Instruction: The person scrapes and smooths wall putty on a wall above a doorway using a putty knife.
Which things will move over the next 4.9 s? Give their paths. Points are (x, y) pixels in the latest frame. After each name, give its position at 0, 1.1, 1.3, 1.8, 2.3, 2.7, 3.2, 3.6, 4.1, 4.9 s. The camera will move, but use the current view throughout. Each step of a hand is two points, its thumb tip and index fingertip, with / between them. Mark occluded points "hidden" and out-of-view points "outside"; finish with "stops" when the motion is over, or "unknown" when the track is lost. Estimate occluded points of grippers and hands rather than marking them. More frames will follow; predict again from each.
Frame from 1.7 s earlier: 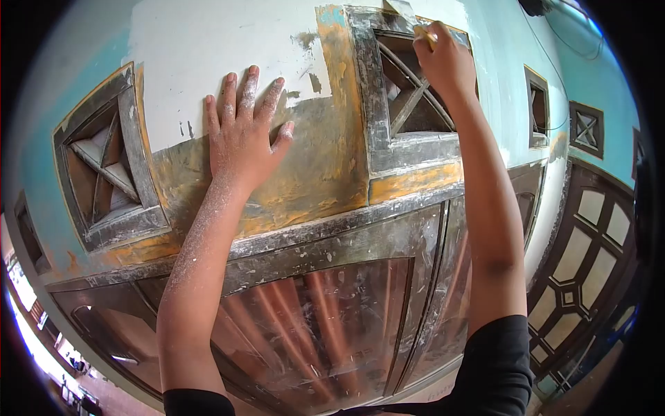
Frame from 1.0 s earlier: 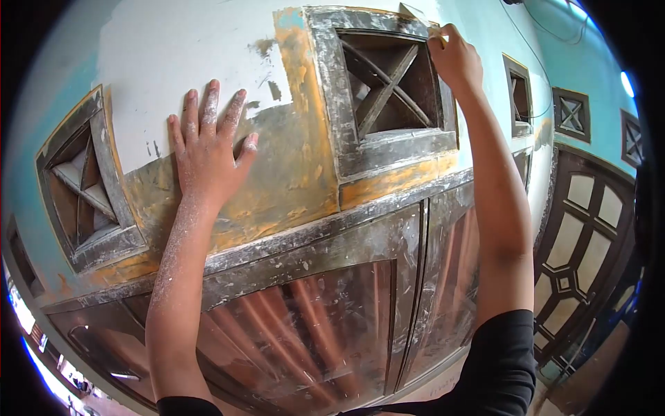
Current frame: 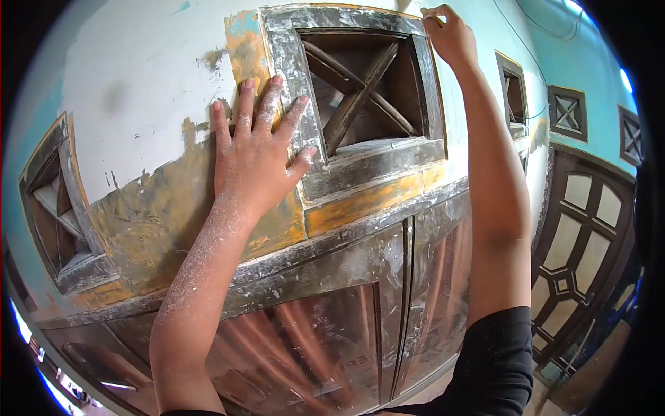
putty knife with yellow handle: (419, 11) (382, 10) (377, 8) (347, 1) (330, 6) (313, 12) (278, 23) (260, 18) outside hidden
right hand: (426, 20)/(435, 11) (391, 25)/(396, 20) (388, 20)/(393, 15) (354, 8)/(366, 5) (334, 22)/(345, 9) (311, 28)/(326, 15) (275, 41)/(293, 23) (259, 37)/(277, 19) (232, 8)/outside outside

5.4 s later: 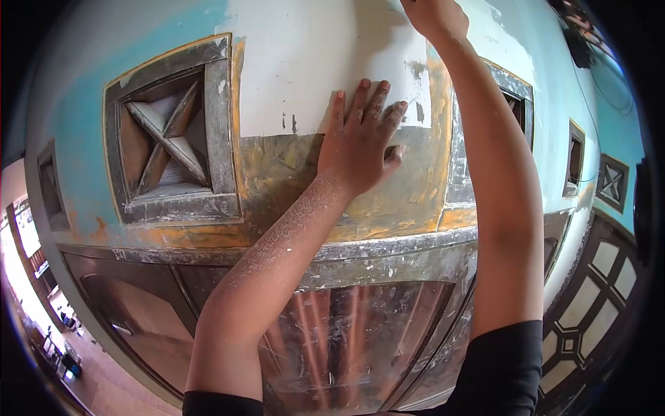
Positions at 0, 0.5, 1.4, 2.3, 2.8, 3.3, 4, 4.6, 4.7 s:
putty knife with yellow handle: hidden hidden (418, 74) (368, 88) (358, 103) (352, 149) (289, 178) (280, 195) (282, 191)
right hand: outside outside (411, 96)/(425, 82) (365, 112)/(380, 96) (351, 126)/(367, 110) (344, 175)/(360, 155) (309, 223)/(305, 194) (382, 172)/(391, 140) (384, 174)/(391, 142)

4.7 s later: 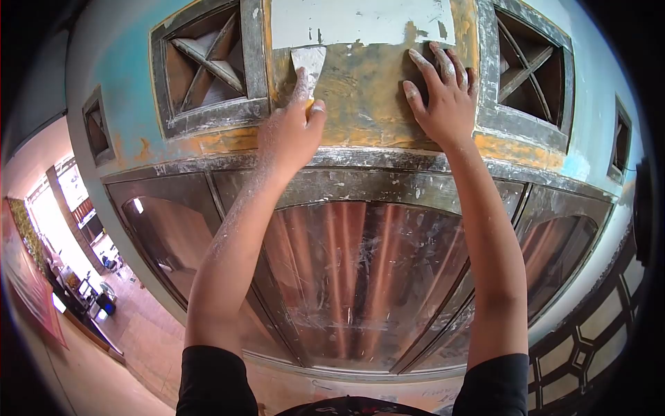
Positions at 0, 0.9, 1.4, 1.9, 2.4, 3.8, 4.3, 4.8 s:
putty knife with yellow handle: (308, 92) (291, 99) (282, 93) (289, 103) (289, 94) (293, 99) (295, 90) (305, 101)
left hand: (320, 108)/(303, 74) (297, 110)/(276, 76) (294, 105)/(276, 65) (297, 110)/(283, 77) (299, 115)/(285, 72) (294, 107)/(309, 127) (297, 97)/(310, 119) (305, 110)/(317, 130)

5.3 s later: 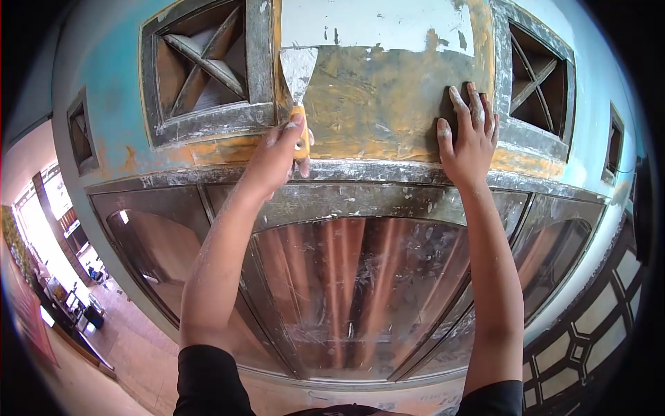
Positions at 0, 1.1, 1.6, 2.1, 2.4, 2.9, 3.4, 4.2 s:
putty knife with yellow handle: (298, 105) (361, 115) (408, 120) (409, 113) (401, 111) (391, 106) (378, 95) (362, 105)
left hand: (302, 112)/(312, 137) (367, 122)/(372, 153) (408, 133)/(389, 153) unknown

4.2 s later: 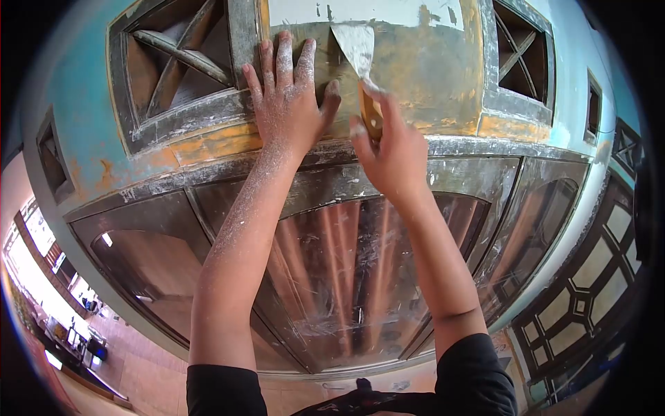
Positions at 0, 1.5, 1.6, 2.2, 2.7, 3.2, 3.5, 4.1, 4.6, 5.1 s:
putty knife with yellow handle: (365, 80) (466, 80) (466, 65) (467, 61) (424, 78) (346, 89) (291, 77) (292, 92) (291, 81) (322, 85)
right hand: (355, 123)/(368, 89) (461, 102)/(470, 87) (463, 91)/(470, 77) (461, 86)/(470, 69) (422, 113)/(439, 82) (410, 150)/(402, 106) (445, 60)/(455, 36) (445, 66)/(450, 44) stops

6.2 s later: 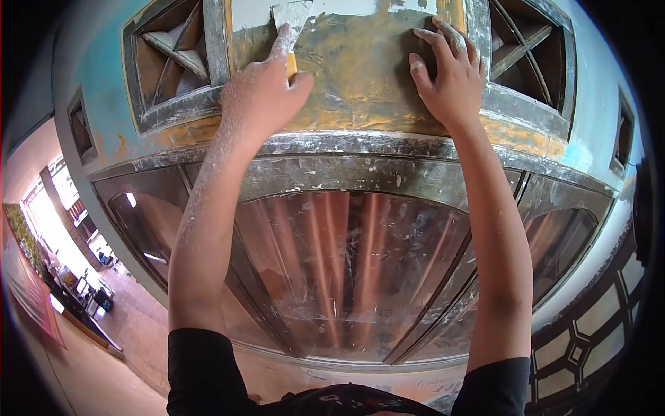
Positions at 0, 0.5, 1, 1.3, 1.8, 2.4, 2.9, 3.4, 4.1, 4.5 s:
putty knife with yellow handle: (289, 49) (333, 72) (346, 50) (355, 43) (364, 63) (292, 60) (268, 64) (243, 77) (262, 77) (250, 51)
left hand: (302, 76)/(282, 27) (344, 107)/(322, 54) (356, 83)/(336, 30) (370, 71)/(345, 24) (376, 93)/(346, 42) (299, 86)/(283, 39) (278, 92)/(260, 50) (247, 98)/(237, 58) (269, 101)/(254, 60) (261, 69)/(245, 34)

